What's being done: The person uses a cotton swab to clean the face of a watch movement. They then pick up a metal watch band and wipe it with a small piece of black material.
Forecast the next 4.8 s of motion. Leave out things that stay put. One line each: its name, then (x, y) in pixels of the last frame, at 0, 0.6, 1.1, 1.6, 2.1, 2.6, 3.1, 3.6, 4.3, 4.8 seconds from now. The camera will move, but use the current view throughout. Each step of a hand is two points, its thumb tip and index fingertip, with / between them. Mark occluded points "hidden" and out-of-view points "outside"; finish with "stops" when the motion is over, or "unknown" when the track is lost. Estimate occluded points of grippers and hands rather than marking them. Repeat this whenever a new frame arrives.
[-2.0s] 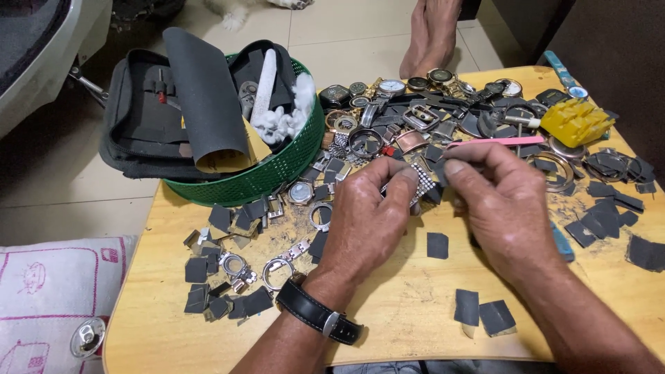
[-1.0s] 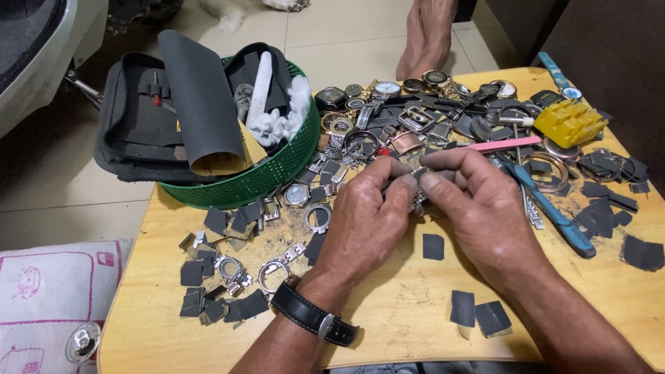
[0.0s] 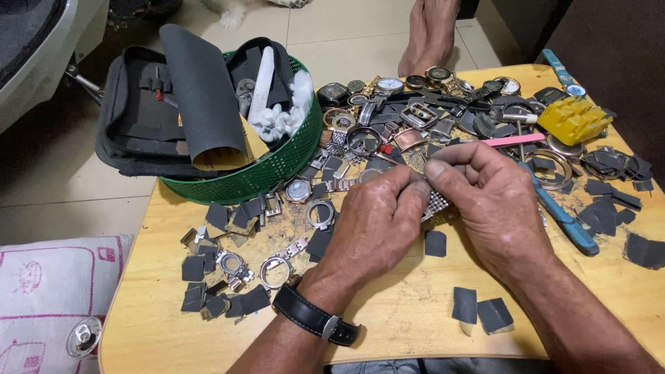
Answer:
silver metal watch band with case: (433, 203) (433, 191) (423, 183) (423, 175) (427, 185) (425, 192) (430, 180) (424, 187) (420, 184) (427, 193)
left hand: (419, 190)/(421, 211) (418, 184)/(420, 200) (409, 179)/(413, 194) (405, 177)/(414, 188) (413, 176)/(415, 198) (418, 185)/(425, 187) (420, 183)/(429, 180) (418, 187)/(424, 191) (427, 197)/(425, 185) (430, 203)/(427, 205)
right hand: (435, 176)/(434, 160) (441, 168)/(442, 154) (439, 186)/(440, 156) (428, 190)/(437, 152) (440, 170)/(447, 154) (432, 176)/(445, 148) (446, 159)/(454, 146) (442, 177)/(441, 152) (446, 184)/(436, 156) (446, 173)/(440, 160)

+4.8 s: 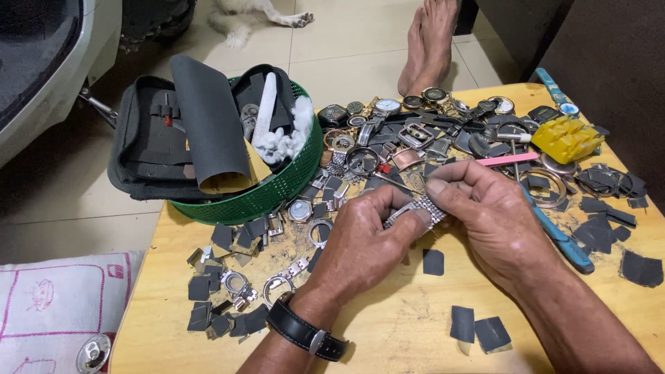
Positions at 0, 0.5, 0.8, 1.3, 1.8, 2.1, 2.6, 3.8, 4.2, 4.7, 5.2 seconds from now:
silver metal watch band with case: (420, 210) (408, 220) (426, 223) (420, 216) (419, 207) (418, 205) (423, 205) (422, 198) (419, 198) (416, 191) (422, 212)
left hand: (422, 220)/(419, 221) (431, 229)/(421, 230) (419, 222)/(419, 220) (415, 211)/(416, 212) (413, 205)/(414, 211) (410, 202)/(412, 212) (414, 201)/(413, 216) (408, 197)/(408, 213) (403, 196)/(406, 210) (402, 196)/(412, 210) (416, 205)/(420, 221)
right hand: (437, 190)/(431, 177) (426, 198)/(424, 189) (425, 194)/(426, 183) (428, 196)/(416, 181) (429, 205)/(429, 168) (424, 202)/(429, 163) (435, 186)/(444, 156) (438, 184)/(444, 159) (439, 188)/(441, 149) (427, 200)/(427, 163) (426, 191)/(430, 167)

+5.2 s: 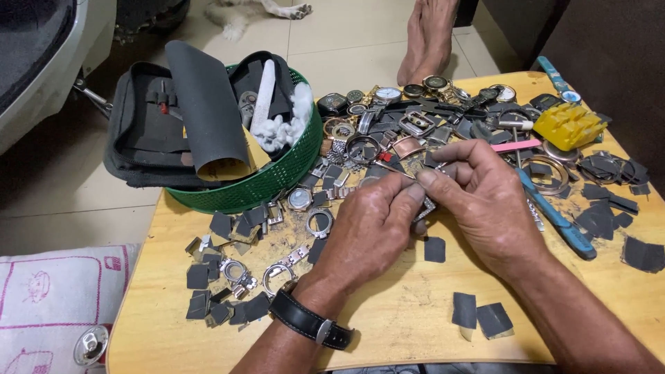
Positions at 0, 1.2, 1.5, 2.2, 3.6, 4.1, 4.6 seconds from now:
silver metal watch band with case: (425, 202) (414, 182) (416, 191) (420, 200) stops
small black sandpaper piece: hidden (432, 160) (424, 169) (419, 173) (416, 181) stops
left hand: (419, 194)/(422, 210) (402, 186)/(416, 197) (407, 185)/(413, 200) (410, 190)/(419, 198) (405, 192)/(415, 204) stops
right hand: (430, 179)/(434, 155) (434, 173)/(442, 146) (433, 178)/(432, 160) (431, 180)/(418, 172) (424, 180)/(420, 179) (435, 183)/(421, 171) (428, 188)/(413, 182)

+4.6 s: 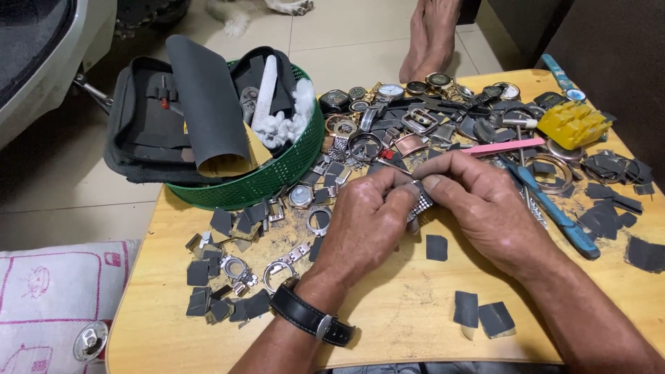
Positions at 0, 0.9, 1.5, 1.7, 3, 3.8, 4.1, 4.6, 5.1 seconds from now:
left hand: (407, 192)/(419, 203) (402, 184)/(412, 189) (412, 195)/(418, 208) (410, 193)/(420, 205) (409, 188)/(415, 203) (411, 184)/(413, 202) (413, 188)/(420, 200) (417, 191)/(412, 212) (411, 183)/(416, 196)
right hand: (432, 185)/(417, 179) (429, 186)/(418, 172) (431, 186)/(419, 172) (427, 186)/(417, 174) (431, 184)/(419, 165) (432, 184)/(420, 170) (440, 184)/(427, 156) (434, 181)/(428, 162) (435, 180)/(430, 157)

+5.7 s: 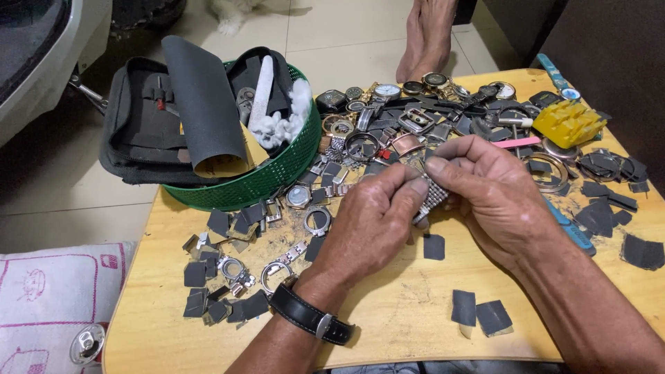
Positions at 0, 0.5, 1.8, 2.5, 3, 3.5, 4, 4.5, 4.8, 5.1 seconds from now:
silver metal watch band with case: (431, 194) (418, 187) (420, 193) (410, 181) (419, 193) (423, 196) (429, 193) (424, 189) (425, 185) (425, 182)
left hand: (422, 188)/(427, 198) (409, 181)/(411, 197) (411, 185)/(415, 198) (400, 178)/(410, 194) (404, 177)/(407, 196) (411, 184)/(411, 200) (413, 180)/(415, 198) (412, 177)/(412, 196) stops
right hand: (439, 167)/(433, 153) (436, 180)/(427, 162) (433, 179)/(425, 155) (425, 178)/(422, 150) (434, 163)/(440, 148) (433, 167)/(447, 138) (438, 167)/(436, 153) (433, 177)/(435, 150) (434, 183)/(435, 146) (436, 184)/(435, 149)

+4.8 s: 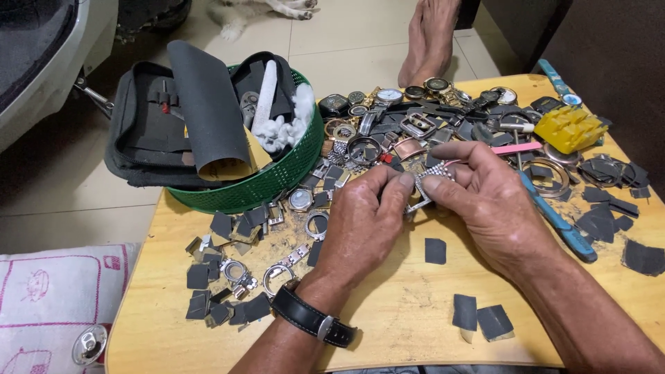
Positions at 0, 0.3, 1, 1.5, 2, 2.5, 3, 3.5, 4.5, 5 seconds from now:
silver metal watch band with case: (424, 188) (424, 185) (426, 193) (423, 191) (424, 187) (421, 180) (422, 171) (424, 184) (420, 196) (422, 199)
left hand: (407, 182)/(408, 203) (406, 182)/(409, 198) (410, 183)/(409, 204) (405, 183)/(407, 201) (404, 182)/(406, 200) (404, 181)/(408, 194) (404, 182)/(413, 186) (404, 183)/(415, 188) (408, 184)/(414, 196) (408, 186)/(413, 201)
right hand: (434, 186)/(434, 149) (435, 188)/(434, 152) (433, 174)/(434, 152) (433, 185)/(430, 158) (436, 188)/(431, 151) (435, 173)/(440, 147) (435, 182)/(443, 145) (442, 172)/(439, 153) (432, 183)/(427, 157) (431, 177)/(430, 155)

